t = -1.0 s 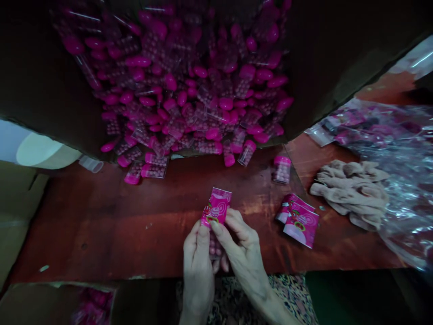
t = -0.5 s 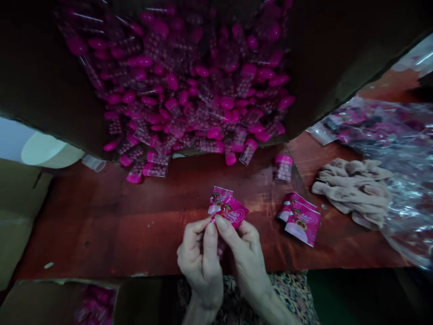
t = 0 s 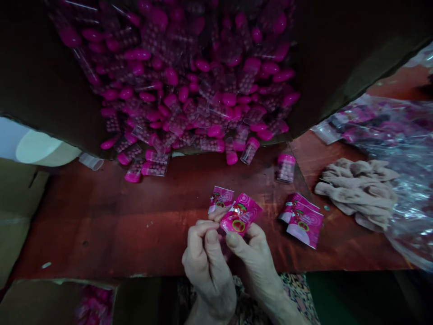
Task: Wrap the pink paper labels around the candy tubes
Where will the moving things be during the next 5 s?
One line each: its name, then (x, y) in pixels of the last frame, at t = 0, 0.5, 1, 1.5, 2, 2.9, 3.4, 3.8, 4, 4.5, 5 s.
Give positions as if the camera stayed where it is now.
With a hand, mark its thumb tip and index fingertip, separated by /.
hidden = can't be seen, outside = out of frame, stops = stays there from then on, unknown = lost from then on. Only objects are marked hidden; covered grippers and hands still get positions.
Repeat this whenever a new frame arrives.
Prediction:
pink printed label sleeve: (241, 215) (243, 214) (253, 204) (228, 201) (226, 203) (226, 206) (220, 202) (215, 192) (222, 194) (215, 191) (211, 189)
clear candy tube with pink cap: (224, 253) (227, 254) (232, 230) (222, 227) (220, 227) (220, 231) (217, 225) (221, 221) (227, 226) (224, 223) (226, 209)
left hand: (209, 230)/(215, 230) (233, 245)/(232, 230) (241, 237)/(227, 216) (230, 228)/(238, 231) (227, 228)/(233, 223) (225, 227)/(227, 225) (220, 222)/(221, 220) (215, 214)/(224, 221) (224, 217)/(232, 226) (218, 214)/(232, 225) (208, 215)/(210, 216)
right hand: (225, 232)/(221, 218) (232, 237)/(223, 236) (238, 219)/(228, 203) (230, 225)/(217, 218) (229, 216)/(212, 217) (236, 209)/(209, 224) (222, 219)/(207, 223) (237, 223)/(231, 208) (246, 223)/(237, 211) (241, 205)/(230, 211) (230, 220)/(224, 203)

